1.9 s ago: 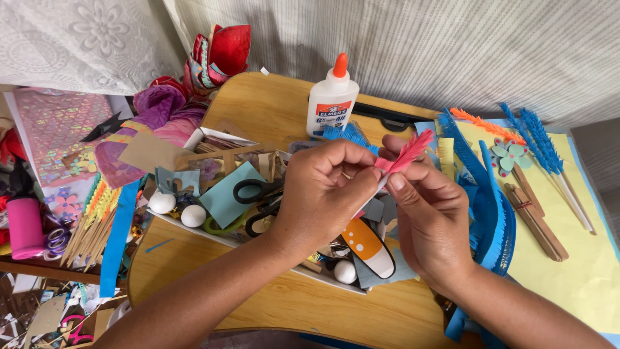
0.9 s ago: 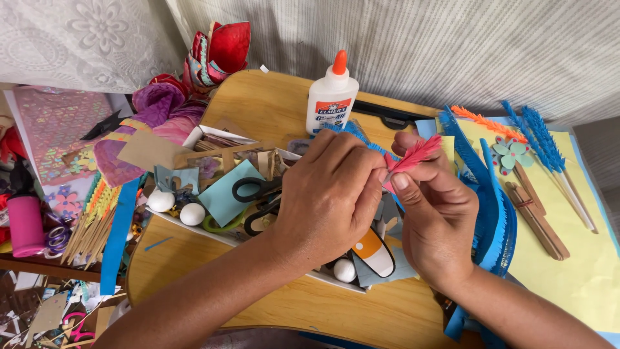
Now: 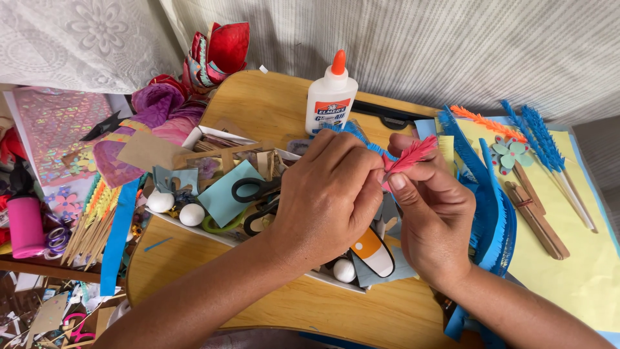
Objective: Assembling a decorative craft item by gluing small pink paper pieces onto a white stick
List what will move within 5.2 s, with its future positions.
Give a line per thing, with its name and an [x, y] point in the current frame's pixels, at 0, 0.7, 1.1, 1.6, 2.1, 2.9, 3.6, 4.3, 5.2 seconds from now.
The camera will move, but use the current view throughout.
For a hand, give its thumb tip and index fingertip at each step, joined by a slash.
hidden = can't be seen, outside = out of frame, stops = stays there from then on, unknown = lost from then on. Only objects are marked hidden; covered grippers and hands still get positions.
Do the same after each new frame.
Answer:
white stick with pink paper fringe: [397, 166] [398, 163] [409, 145] [411, 144] [415, 141] [396, 166] [411, 158] [417, 161] [391, 167]
small pink fringed paper piece: hidden [355, 210] [355, 210] [355, 210] [357, 192] [362, 160] [368, 146] [348, 139] [348, 140]
thin white glue applicator stick: hidden [357, 152] [307, 143] hidden hidden hidden hidden hidden hidden
left hand: [376, 166]/[366, 177] [346, 155]/[341, 158] [296, 136]/[294, 135] [345, 195]/[344, 198] [359, 185]/[354, 192] [347, 136]/[351, 155] [357, 173]/[358, 134] [350, 142]/[353, 149] [352, 144]/[344, 156]
right hand: [394, 180]/[394, 171] [398, 171]/[396, 155] [414, 147]/[409, 144] [417, 146]/[412, 143] [420, 142]/[418, 145] [404, 168]/[389, 157] [418, 160]/[403, 140] [420, 161]/[408, 144] [395, 168]/[385, 163]

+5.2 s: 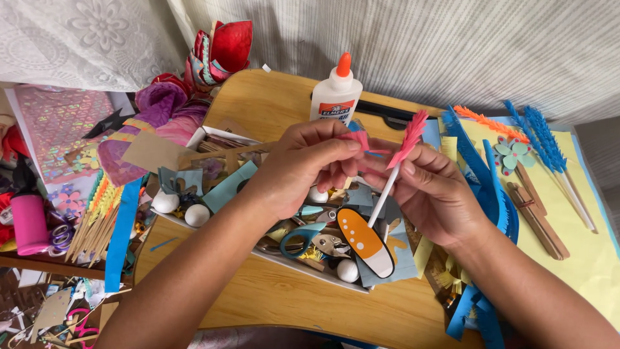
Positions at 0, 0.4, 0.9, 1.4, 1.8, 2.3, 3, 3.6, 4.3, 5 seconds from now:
small pink fringed paper piece: [356, 141] [366, 154] [351, 140] [370, 144] [358, 148] [363, 148] [369, 154] [377, 160] [370, 159] [360, 167]
left hand: [359, 144]/[350, 155] [368, 160]/[358, 162] [356, 145]/[344, 149] [357, 149]/[361, 149] [367, 153]/[363, 146] [365, 152]/[361, 151] [368, 157]/[364, 156] [373, 153]/[371, 174] [368, 160]/[363, 156] [361, 170]/[359, 166]
right hand: [402, 168]/[391, 163] [407, 163]/[400, 160] [412, 158]/[401, 149] [410, 166]/[401, 152] [401, 173]/[391, 159] [402, 161]/[394, 151] [406, 158]/[394, 152] [407, 153]/[391, 152] [403, 160]/[391, 156] [395, 163]/[377, 156]

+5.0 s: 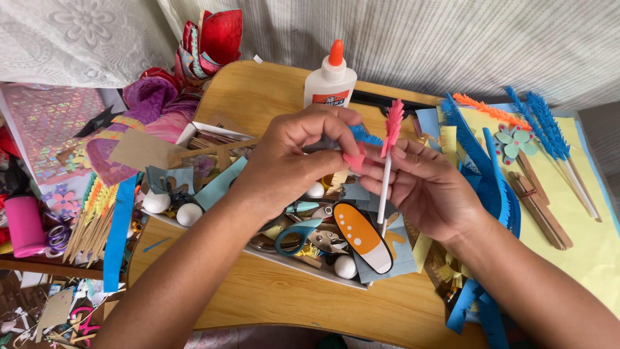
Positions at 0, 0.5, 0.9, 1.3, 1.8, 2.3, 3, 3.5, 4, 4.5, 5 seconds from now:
small pink fringed paper piece: [355, 159] [350, 171] [346, 169] [357, 159] [346, 150] [365, 157] [378, 151] stops
left hand: [356, 162]/[354, 158] [351, 166]/[353, 170] [337, 158]/[351, 167] [362, 170]/[343, 162] [355, 157]/[355, 142] [361, 160]/[351, 167] [375, 152]/[370, 157] [378, 156]/[371, 165] [381, 157]/[368, 162] stops
right hand: [392, 154]/[374, 147] [402, 153]/[393, 146] [400, 154]/[392, 143] [396, 158]/[387, 144] [397, 158]/[393, 150] [391, 162]/[379, 155] [393, 161]/[387, 152] [394, 165]/[389, 158] [394, 166]/[389, 158] [396, 167]/[390, 162] [395, 167]/[388, 163]

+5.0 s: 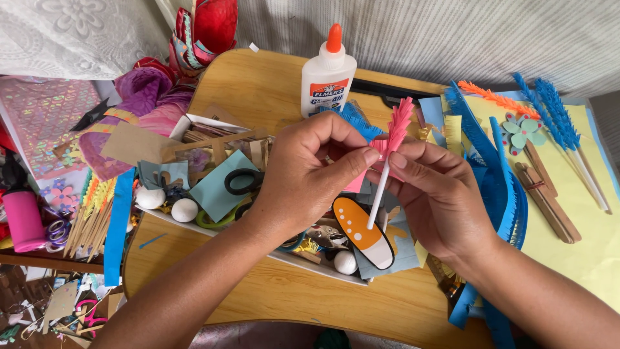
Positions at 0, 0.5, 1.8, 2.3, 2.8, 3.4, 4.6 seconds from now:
white stick with pink paper fringe: [388, 161] [387, 161] [386, 164] [383, 164] [385, 160] [405, 145] [404, 152]
left hand: [378, 152]/[363, 158] [379, 152]/[368, 157] [375, 153]/[359, 147] [371, 153]/[355, 132] [376, 161]/[365, 127] [374, 159]/[358, 161] [377, 161]/[370, 135]
right hand: [395, 161]/[388, 157] [394, 160]/[386, 151] [393, 164]/[387, 157] [392, 163]/[385, 159] [390, 160]/[384, 160] [412, 146]/[407, 144] [409, 153]/[399, 144]

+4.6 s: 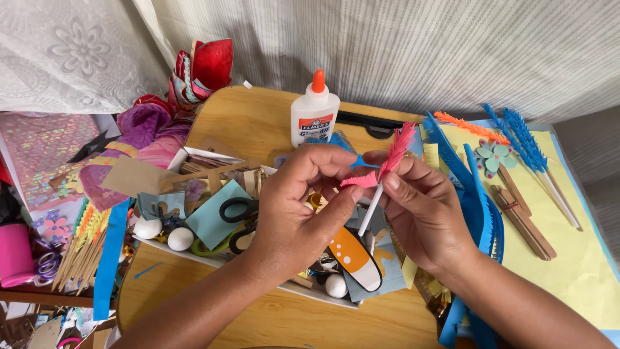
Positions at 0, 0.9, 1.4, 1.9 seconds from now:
white stick with pink paper fringe: [384, 178] [406, 167] [400, 167] [398, 171]
small pink fringed paper piece: [360, 180] [388, 170] [394, 160] [383, 182]
left hand: [358, 187]/[351, 165] [390, 220]/[377, 225] [385, 214]/[354, 228] [383, 215]/[352, 231]
right hand: [388, 179]/[378, 171] [408, 168]/[402, 159] [407, 169]/[395, 153] [405, 172]/[399, 165]

